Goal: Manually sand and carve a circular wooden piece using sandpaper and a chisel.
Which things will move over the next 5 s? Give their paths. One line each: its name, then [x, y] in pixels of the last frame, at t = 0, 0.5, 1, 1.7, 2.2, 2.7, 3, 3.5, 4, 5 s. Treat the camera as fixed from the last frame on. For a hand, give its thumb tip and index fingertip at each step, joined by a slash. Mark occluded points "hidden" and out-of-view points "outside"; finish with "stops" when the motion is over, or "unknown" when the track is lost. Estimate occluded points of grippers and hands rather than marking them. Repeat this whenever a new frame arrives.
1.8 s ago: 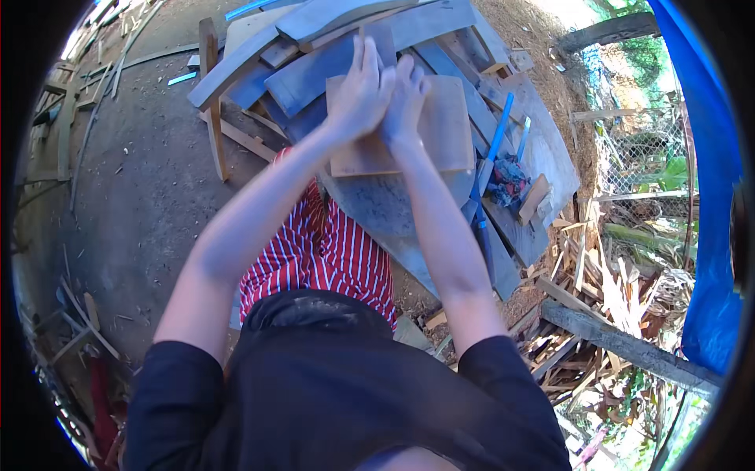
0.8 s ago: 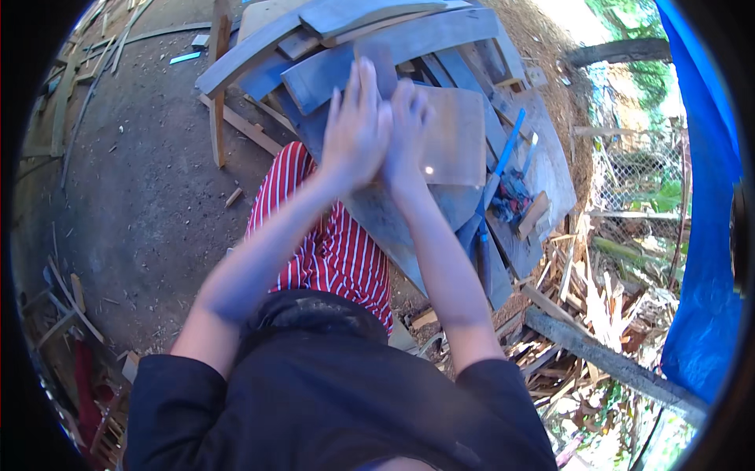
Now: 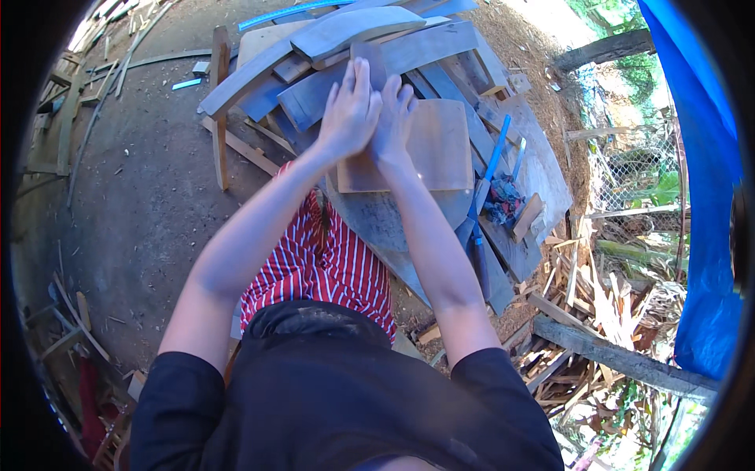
brown sanding block: [370, 73] [372, 64] [367, 88] [370, 67] [387, 155] [399, 151] [405, 74] [409, 127] [406, 159] [393, 79]
left hand: [376, 94]/[360, 60] [377, 85]/[362, 51] [377, 116]/[364, 75] [373, 82]/[375, 52] [392, 170]/[398, 138] [408, 185]/[402, 143] [413, 95]/[408, 66] [411, 164]/[413, 120] [406, 200]/[410, 149] [397, 108]/[394, 75]
right hand: [371, 98]/[373, 86] [370, 89]/[376, 78] [365, 117]/[367, 83] [365, 91]/[373, 70] [375, 171]/[387, 128] [386, 176]/[397, 149] [396, 102]/[405, 82] [394, 159]/[408, 134] [389, 191]/[404, 156] [379, 115]/[392, 97]

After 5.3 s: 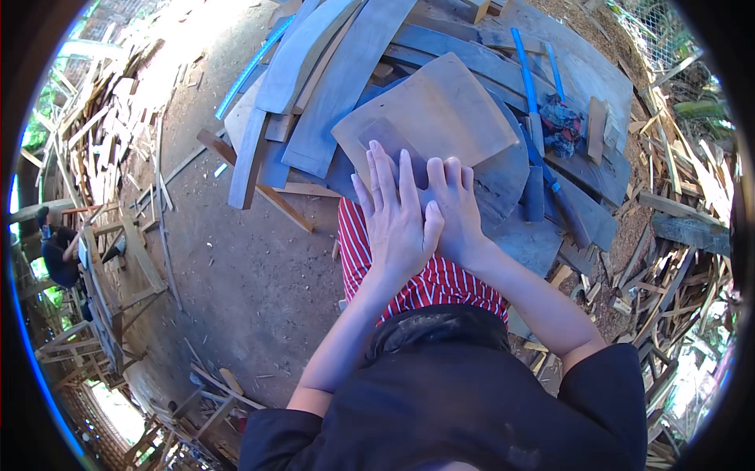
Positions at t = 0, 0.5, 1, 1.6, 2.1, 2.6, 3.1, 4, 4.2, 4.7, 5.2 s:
brown sanding block: [401, 155] [384, 120] [348, 82] [336, 87] [376, 106] [410, 153] [407, 112] [425, 107] [389, 65] [408, 93] [407, 143]
left hand: [428, 196]/[398, 148] [403, 148]/[375, 108] [366, 105]/[341, 79] [353, 109]/[328, 80] [394, 124]/[368, 84] [433, 182]/[414, 138] [433, 153]/[408, 108] [445, 141]/[419, 96] [403, 83]/[381, 53] [425, 122]/[405, 81] [433, 183]/[404, 133]
right hand: [412, 197]/[408, 164] [393, 155]/[380, 122] [359, 115]/[351, 89] [350, 121]/[344, 98] [384, 135]/[377, 105] [415, 189]/[412, 154] [417, 156]/[415, 126] [430, 144]/[426, 116] [399, 91]/[399, 71] [416, 131]/[413, 100] [415, 186]/[409, 152]

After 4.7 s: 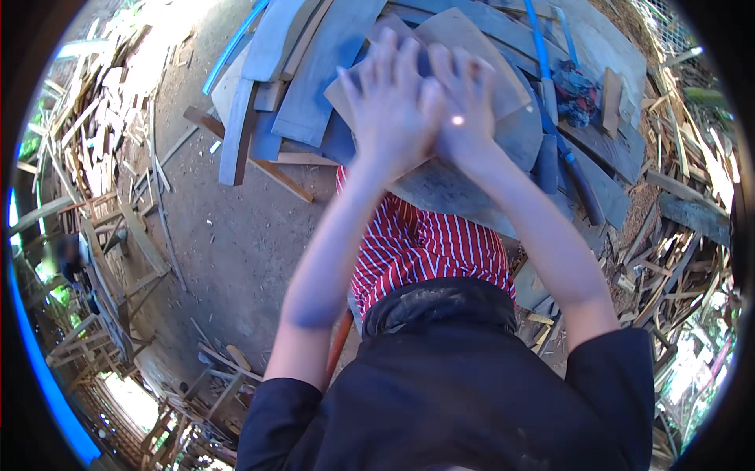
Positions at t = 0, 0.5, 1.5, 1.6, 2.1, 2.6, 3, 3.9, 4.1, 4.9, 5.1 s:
brown sanding block: [410, 57] [411, 110] [377, 37] [391, 80] [363, 39] [336, 59] [389, 137] [379, 49] [383, 33] [428, 83] [454, 100]
left hand: [430, 87]/[407, 45] [439, 152]/[407, 99] [393, 58]/[366, 26] [408, 109]/[380, 67] [375, 54]/[354, 25] [350, 82]/[336, 49] [399, 165]/[375, 119] [403, 69]/[382, 33] [400, 53]/[381, 24] [450, 126]/[426, 83] [471, 139]/[440, 93]
right hand: [420, 97]/[416, 64] [420, 155]/[413, 119] [393, 77]/[386, 52] [401, 118]/[386, 84] [375, 68]/[370, 46] [352, 94]/[347, 65] [395, 167]/[382, 131] [394, 80]/[390, 48] [390, 63]/[388, 36] [431, 118]/[423, 85] [449, 135]/[439, 97]

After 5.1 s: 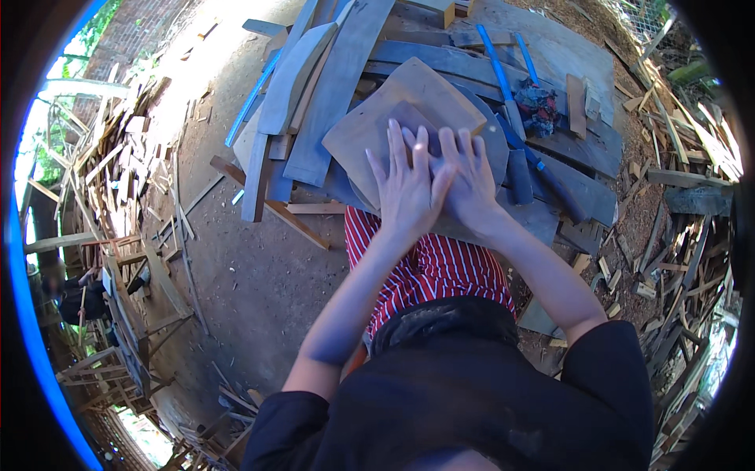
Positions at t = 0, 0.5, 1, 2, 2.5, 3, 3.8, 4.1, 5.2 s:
brown sanding block: [425, 134] [433, 124] [424, 49] [458, 54] stops
dark folded sandpaper: [519, 177] [519, 177] [519, 177] [519, 177] [519, 177] [519, 177] [519, 177] [518, 178] [411, 162]
left hand: [443, 165]/[414, 130] [465, 146]/[429, 109] [391, 109]/[365, 88] [338, 136]/[342, 128] [472, 154]/[413, 114] [410, 106]/[371, 81] [400, 206]/[389, 164] [387, 167]/[365, 133] [349, 143]/[345, 128]
right hand: [426, 165]/[412, 134] [443, 139]/[420, 110] [424, 50]/[419, 31] [465, 90]/[452, 82] [461, 84]/[452, 79] [459, 80]/[452, 77] [533, 144]/[531, 131] [521, 184]/[525, 163] [433, 159]/[428, 131]

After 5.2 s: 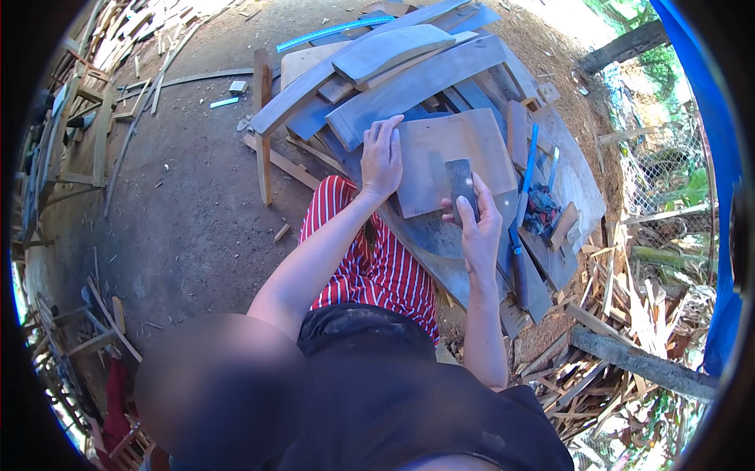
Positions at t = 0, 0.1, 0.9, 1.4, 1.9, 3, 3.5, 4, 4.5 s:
dark folded sandpaper: [460, 188] [459, 191] [447, 200] [450, 236] [438, 238] [436, 171] [429, 173] [431, 193] [433, 209]
left hand: [396, 132]/[402, 118] [394, 131]/[400, 117] [428, 217]/[422, 206] [431, 251]/[430, 224] [433, 238]/[426, 219] [385, 169]/[391, 167] [391, 116]/[403, 122] [382, 116]/[403, 125] [385, 115]/[414, 122]
right hand: [461, 196]/[468, 172] [461, 197]/[462, 179] [459, 203]/[461, 186] [466, 244]/[479, 219] [460, 234]/[455, 218] [448, 193]/[432, 169] [428, 188]/[419, 160] [429, 205]/[424, 177] [428, 224]/[425, 197]

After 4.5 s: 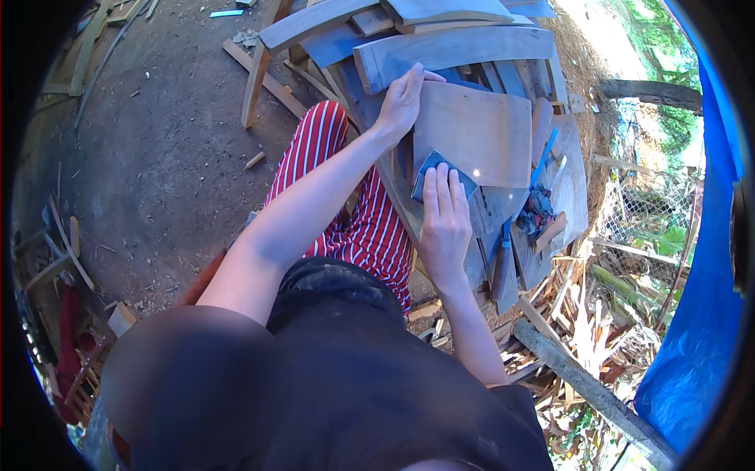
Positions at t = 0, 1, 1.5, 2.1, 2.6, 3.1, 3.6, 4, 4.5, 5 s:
dark folded sandpaper: [442, 180] [436, 171] [446, 117] [433, 107] [432, 79] [438, 75] [456, 97] [476, 170] [467, 129] [477, 98]
left hand: [418, 65]/[443, 82] [390, 46]/[434, 80] [387, 43]/[421, 74] [385, 42]/[427, 78] [379, 38]/[428, 73] [386, 41]/[426, 76] [401, 55]/[428, 90] [446, 112]/[445, 92] [407, 71]/[423, 82] [405, 67]/[424, 82]
right hand: [432, 194]/[437, 165] [422, 175]/[427, 147] [428, 131]/[435, 105] [418, 125]/[424, 97] [417, 98]/[422, 73] [420, 89]/[421, 63] [439, 111]/[442, 88] [466, 182]/[468, 156] [458, 143]/[461, 120] [462, 106]/[467, 86]

